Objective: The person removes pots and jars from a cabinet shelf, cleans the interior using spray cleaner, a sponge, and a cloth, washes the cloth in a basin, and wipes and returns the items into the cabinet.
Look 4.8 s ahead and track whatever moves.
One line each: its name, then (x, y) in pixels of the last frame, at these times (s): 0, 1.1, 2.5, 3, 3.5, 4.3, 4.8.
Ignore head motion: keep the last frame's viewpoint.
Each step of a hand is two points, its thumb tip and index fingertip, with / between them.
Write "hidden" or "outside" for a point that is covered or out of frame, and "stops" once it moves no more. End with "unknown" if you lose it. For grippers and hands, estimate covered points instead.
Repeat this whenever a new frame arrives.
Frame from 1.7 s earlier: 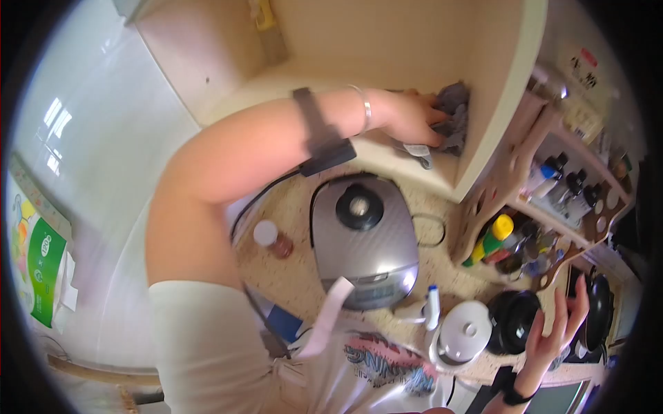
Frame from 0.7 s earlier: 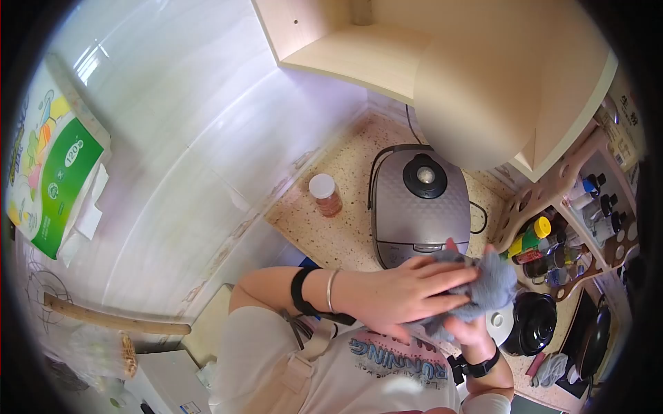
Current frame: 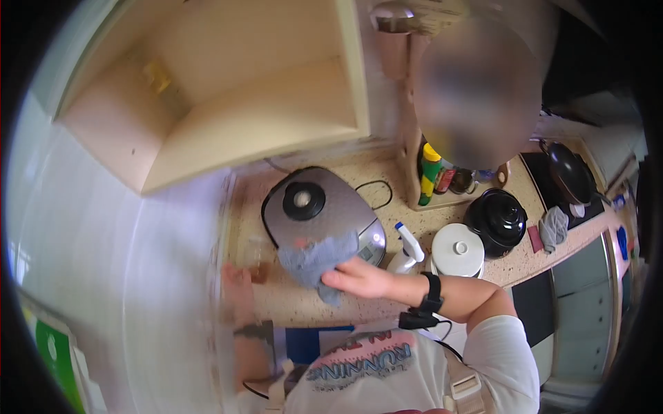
gray cleaning cloth: (315, 262) (280, 274) (320, 278) (403, 300) (496, 269) (507, 250) (464, 249)
small jar with white lid: (256, 261) (281, 299) (166, 118) (165, 110) stops
white ceramic pot lid: (459, 248) (459, 248) (459, 248) (459, 248) (463, 249) (464, 263) (452, 259)
left hand: (252, 273)/(233, 264) (290, 310)/(275, 268) (181, 133)/(168, 133) (357, 291)/(349, 283) (471, 257)/(455, 221) (468, 276)/(450, 244) (451, 294)/(445, 285)
right hand: (322, 277)/(300, 255) (284, 280)/(272, 276) (328, 259)/(313, 268) (416, 317)/(396, 306) (498, 268)/(493, 264) (506, 261)/(502, 254) (462, 286)/(458, 281)

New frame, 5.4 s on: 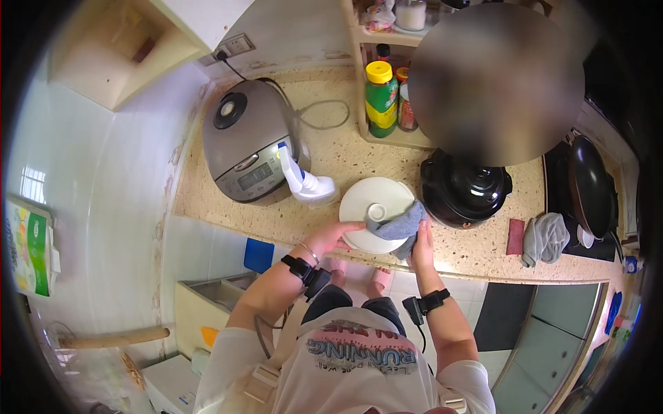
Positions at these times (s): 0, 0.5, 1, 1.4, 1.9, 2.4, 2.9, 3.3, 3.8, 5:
gray cleaning cloth: (402, 225) (408, 282) (338, 204) (159, 138) (154, 114) (155, 111) (175, 128) (400, 161) (550, 239) (508, 174)
white ceramic pot: (377, 218) (377, 253) (251, 163) (120, 103) (139, 60) (149, 52) (177, 15) outside hidden hidden
white ceramic pot lid: (376, 213) (368, 258) (202, 188) (94, 103) (125, 41) (131, 33) outside outside hidden hidden
black lidded casserole pot: (465, 188) (465, 188) (465, 188) (465, 188) (465, 188) (465, 188) (465, 188) (465, 188) (465, 188) (456, 230)
left hand: (359, 224)/(362, 223) (345, 277)/(356, 248) (174, 247)/(206, 206) (76, 140)/(103, 115) (104, 56)/(136, 57) (102, 63)/(124, 47) (161, 50)/(143, 19) (203, 15)/outside (97, 101)/(82, 75) (433, 265)/(428, 256)
right hand: (423, 221)/(418, 209) (433, 277)/(430, 250) (304, 182)/(283, 160) (147, 114)/(152, 102) (144, 92)/(159, 76) (149, 95)/(162, 79) (166, 141)/(188, 83) (408, 173)/(440, 138) (557, 237)/(563, 231) (505, 183)/(499, 174)

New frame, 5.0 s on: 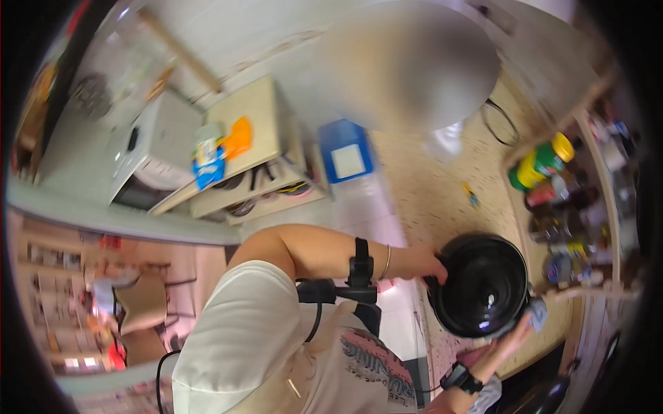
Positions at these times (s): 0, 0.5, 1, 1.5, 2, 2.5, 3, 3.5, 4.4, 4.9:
gray cleaning cloth: (537, 314) (391, 268) (290, 272) (225, 269) (206, 246) (188, 237) (200, 241) (249, 243) (439, 309) (523, 305)
black lidded casserole pot: (480, 286) (316, 297) (222, 331) (210, 308) (203, 282) (184, 262) (188, 262) (225, 269) (367, 278) (471, 291)
left hand: (444, 280)/(446, 273) (274, 316)/(282, 308) (199, 353)/(205, 346) (195, 333)/(202, 327) (198, 305)/(203, 302) (184, 280)/(187, 279) (180, 278)/(185, 275) (205, 282)/(212, 278) (327, 260)/(343, 257) (445, 285)/(444, 270)
right hand: (530, 314)/(532, 307) (392, 287)/(381, 269) (244, 314)/(242, 307) (222, 267)/(225, 264) (207, 256)/(207, 243) (185, 247)/(191, 233) (195, 251)/(203, 242) (245, 254)/(252, 244) (415, 309)/(444, 284) (513, 305)/(524, 288)

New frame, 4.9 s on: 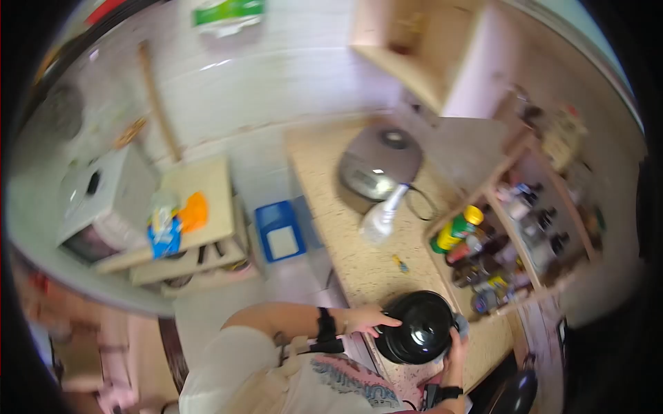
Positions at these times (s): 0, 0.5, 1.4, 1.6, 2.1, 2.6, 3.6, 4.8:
gray cleaning cloth: (461, 327) (463, 321) (302, 300) (253, 286) (182, 250) (218, 200) (212, 189) (215, 192)
left hand: (399, 324)/(393, 318) (413, 319)/(405, 314) (364, 291)/(373, 311) (291, 268)/(316, 282) (199, 250)/(210, 244) (170, 196)/(182, 196) (146, 210)/(156, 208) (182, 234)/(188, 231)
right hand: (453, 329)/(458, 317) (446, 314)/(451, 307) (422, 343)/(442, 317) (272, 325)/(261, 301) (178, 244)/(178, 239) (214, 185)/(212, 182) (211, 186)/(212, 177) (229, 185)/(229, 159)

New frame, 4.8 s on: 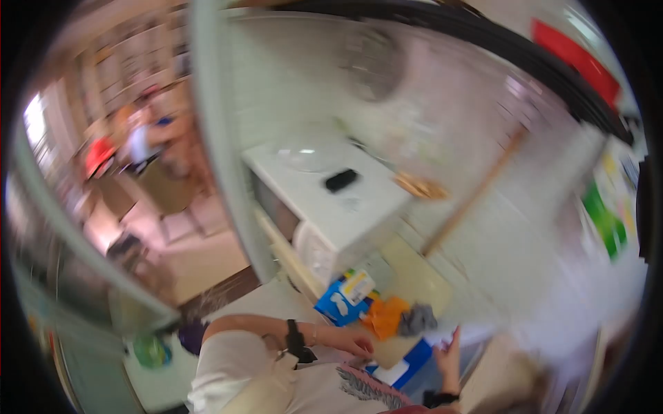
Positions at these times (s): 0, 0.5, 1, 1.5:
left hand: (365, 357)/(370, 353) (275, 353)/(281, 355) (249, 357)/(251, 353) (243, 385)/(243, 381)

